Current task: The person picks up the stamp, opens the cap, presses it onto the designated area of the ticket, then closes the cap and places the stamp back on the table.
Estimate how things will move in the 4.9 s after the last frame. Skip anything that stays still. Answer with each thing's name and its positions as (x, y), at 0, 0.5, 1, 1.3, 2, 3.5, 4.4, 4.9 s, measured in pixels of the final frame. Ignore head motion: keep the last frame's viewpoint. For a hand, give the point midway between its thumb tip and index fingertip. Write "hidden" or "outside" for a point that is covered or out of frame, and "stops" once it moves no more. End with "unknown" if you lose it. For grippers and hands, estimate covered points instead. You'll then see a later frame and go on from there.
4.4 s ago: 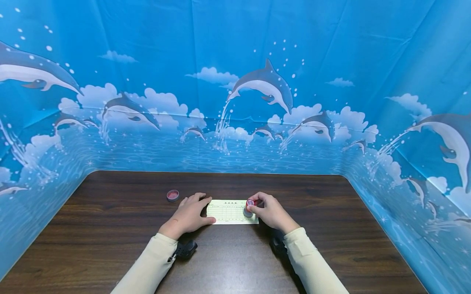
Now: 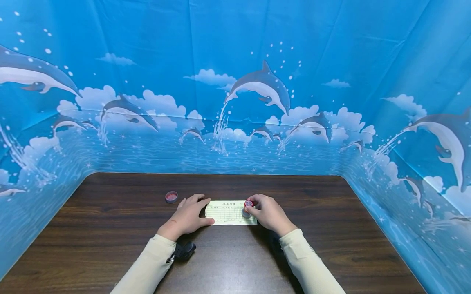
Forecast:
red and grey stamp: (248, 209) (248, 209) (248, 209) (248, 209) (248, 208) (256, 192) (254, 188) (254, 189)
right hand: (240, 208) (240, 208) (240, 207) (240, 208) (240, 206) (254, 191) stops

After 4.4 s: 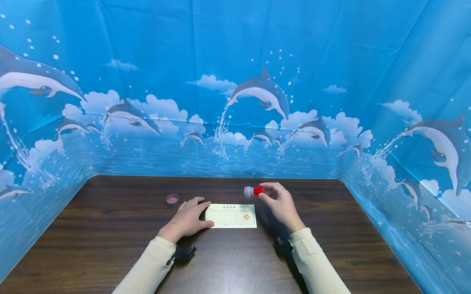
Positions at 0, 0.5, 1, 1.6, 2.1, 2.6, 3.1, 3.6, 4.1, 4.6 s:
round grey stamp cap: (171, 199) (171, 199) (171, 199) (171, 199) (171, 199) (172, 198) (184, 194) (196, 191) (200, 192) (202, 193)

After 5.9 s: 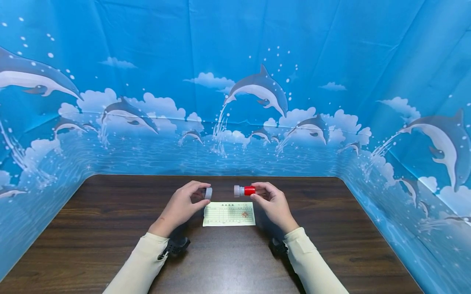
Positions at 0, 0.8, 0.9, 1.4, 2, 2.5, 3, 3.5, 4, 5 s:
red and grey stamp: (244, 191) (240, 194) (239, 194) (237, 195) (235, 196) (235, 196) (234, 196) (233, 197) (235, 198) (257, 192)
round grey stamp cap: (208, 193) (213, 194) (213, 194) (217, 196) (220, 197) (219, 196) (221, 197) (222, 197) (224, 198) (251, 196)
left hand: (205, 194) (210, 195) (210, 195) (214, 198) (216, 200) (215, 199) (217, 199) (219, 200) (222, 200) (206, 210)
right hand: (246, 191) (241, 194) (241, 194) (238, 195) (236, 197) (235, 197) (234, 197) (233, 198) (234, 198) (252, 188)

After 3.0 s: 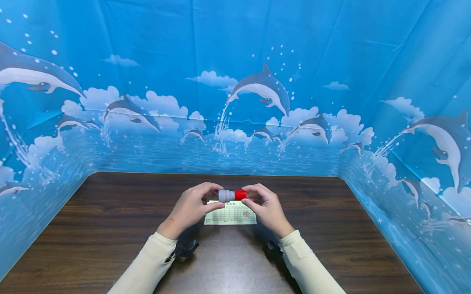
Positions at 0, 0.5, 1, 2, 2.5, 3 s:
red and grey stamp: (235, 195) (235, 196) (236, 197) (258, 191) (268, 195) (271, 197)
round grey stamp cap: (222, 196) (224, 196) (226, 197) (253, 196) (266, 201) (269, 203)
left hand: (218, 198) (221, 198) (224, 199) (208, 209) stops
right hand: (236, 196) (234, 197) (235, 197) (254, 187) (263, 190) (266, 193)

